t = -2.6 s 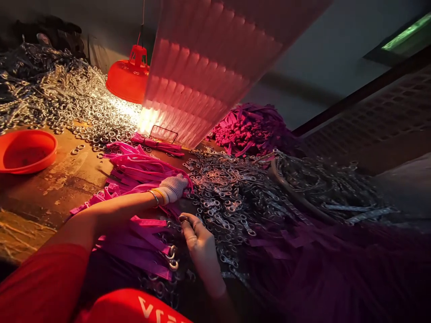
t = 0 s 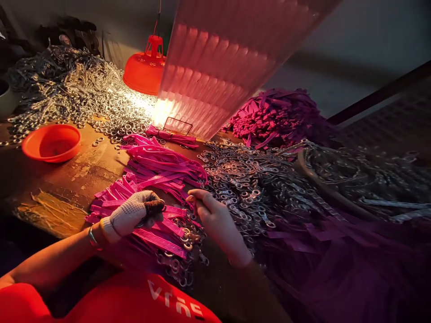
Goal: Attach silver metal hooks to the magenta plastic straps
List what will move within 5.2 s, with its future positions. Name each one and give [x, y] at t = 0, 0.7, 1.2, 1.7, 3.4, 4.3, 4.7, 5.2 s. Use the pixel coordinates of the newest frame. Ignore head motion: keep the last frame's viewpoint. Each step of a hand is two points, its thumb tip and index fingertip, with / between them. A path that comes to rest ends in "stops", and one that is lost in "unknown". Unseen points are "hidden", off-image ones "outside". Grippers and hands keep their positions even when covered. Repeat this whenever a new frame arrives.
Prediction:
silver metal hook: [191, 199] [170, 212] [181, 205] [185, 212] [172, 213] hidden hidden hidden
silver metal hook: hidden hidden hidden hidden hidden [211, 207] [168, 204] [170, 204]
left hand: [166, 201]/[160, 211] [171, 208]/[162, 217] [191, 180]/[194, 184] unknown
right hand: [199, 200]/[191, 193] [172, 218]/[172, 218] [186, 209]/[182, 218] [190, 216]/[184, 207] [168, 218]/[176, 218] [214, 200]/[210, 196] [170, 208]/[166, 196] [175, 209]/[172, 196]

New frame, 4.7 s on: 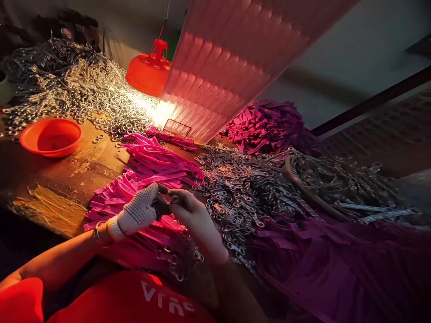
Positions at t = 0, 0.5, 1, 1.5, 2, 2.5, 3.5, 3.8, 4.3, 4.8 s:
silver metal hook: [170, 201] [172, 201] [175, 216] [178, 207] [192, 202] [194, 209] [181, 207] [180, 208] [178, 209] [186, 233]
magenta plastic strap: hidden hidden hidden hidden hidden hidden [172, 214] [160, 183] [149, 186] [161, 203]
left hand: [170, 208]/[169, 197] [169, 202]/[168, 194] [176, 210]/[173, 208] [177, 204]/[179, 202] [142, 161]/[149, 158] unknown
right hand: [172, 205]/[168, 194] [177, 207]/[174, 194] [177, 215]/[172, 217] [180, 211]/[180, 215] [191, 204]/[187, 216] [197, 212]/[189, 204] [189, 209]/[185, 205] [189, 205]/[185, 200] [181, 214]/[181, 209] [188, 213]/[191, 215]

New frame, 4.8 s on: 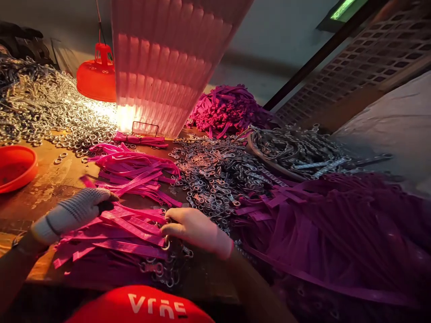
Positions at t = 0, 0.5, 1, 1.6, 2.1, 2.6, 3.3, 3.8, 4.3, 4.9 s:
silver metal hook: hidden [200, 175] [145, 213] [159, 212] [156, 216] [166, 200] [153, 218] [151, 224] [171, 242] hidden
magenta plastic strap: hidden hidden hidden hidden [138, 159] [146, 190] [126, 201] [127, 199] [133, 226] hidden
handful of small metal rings: hidden [127, 216] hidden hidden hidden hidden hidden hidden hidden [114, 231]
left hand: [114, 205]/[117, 205] [126, 195]/[139, 200] [139, 216]/[141, 214] [150, 205]/[152, 210] [161, 170]/[159, 164] [156, 183]/[153, 189] [150, 231]/[152, 235] [148, 229]/[143, 241] unknown
right hand: [164, 218]/[169, 219] [203, 175]/[204, 175] [147, 215]/[141, 209] [155, 215]/[151, 218] [156, 218]/[150, 213] [170, 203]/[162, 193] [159, 220]/[153, 213] [152, 232]/[156, 228] [184, 203]/[182, 202] [184, 190]/[181, 188]

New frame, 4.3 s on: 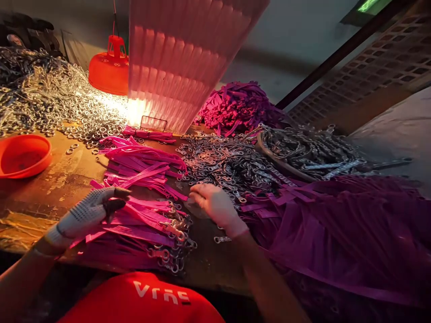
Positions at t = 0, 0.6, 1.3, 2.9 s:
silver metal hook: hidden [190, 185] [142, 219] [131, 208]
right hand: [191, 196]/[189, 196] [191, 184]/[188, 183] [151, 224]/[142, 212] [134, 208]/[131, 208]

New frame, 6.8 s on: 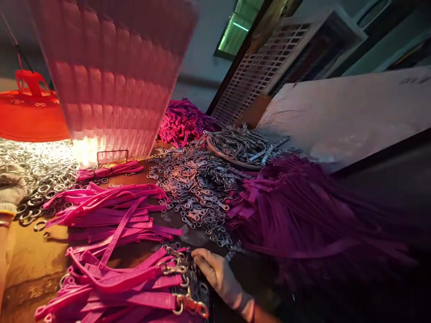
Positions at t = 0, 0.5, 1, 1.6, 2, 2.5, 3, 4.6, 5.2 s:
silver metal hook: hidden hidden [167, 208] [130, 242] [127, 253] [122, 268] [155, 275] [175, 239] [128, 237]
magenta plastic strap: hidden hidden hidden hidden hidden hidden hidden [127, 216] [112, 256]
handful of small metal rings: hidden hidden [105, 259] [117, 272] hidden hidden hidden hidden [104, 322]
right hand: [196, 255]/[191, 256] [169, 189]/[169, 189] [170, 205]/[164, 204] [136, 256]/[129, 237] [142, 271]/[134, 262] [139, 283]/[120, 278] [162, 294]/[149, 273] [180, 242]/[172, 239] [131, 243]/[133, 243]

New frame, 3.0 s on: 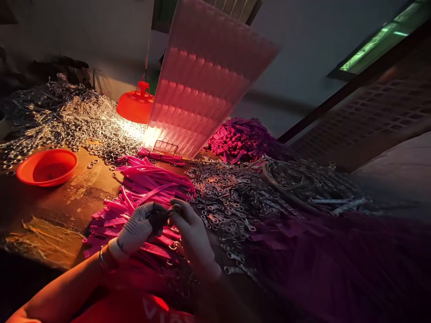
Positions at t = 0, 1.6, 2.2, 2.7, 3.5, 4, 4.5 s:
silver metal hook: [170, 213] [191, 213] [159, 193] [176, 224] [178, 236] [172, 227] [184, 244]
magenta plastic strap: hidden [164, 179] [149, 192] [165, 215] [151, 201] [151, 203] [162, 224]
handful of small metal rings: hidden hidden [137, 213] [145, 219] hidden hidden hidden
left hand: [166, 214]/[167, 218] [168, 179]/[167, 179] [146, 196]/[148, 196] [156, 201]/[158, 203] [170, 225]/[173, 230] [171, 225]/[171, 233] [151, 211]/[155, 201]
right hand: [173, 212]/[169, 203] [194, 210]/[189, 208] [161, 193]/[162, 196] [174, 215]/[168, 209] [182, 221]/[177, 212] [172, 233]/[177, 231] [204, 221]/[204, 219]

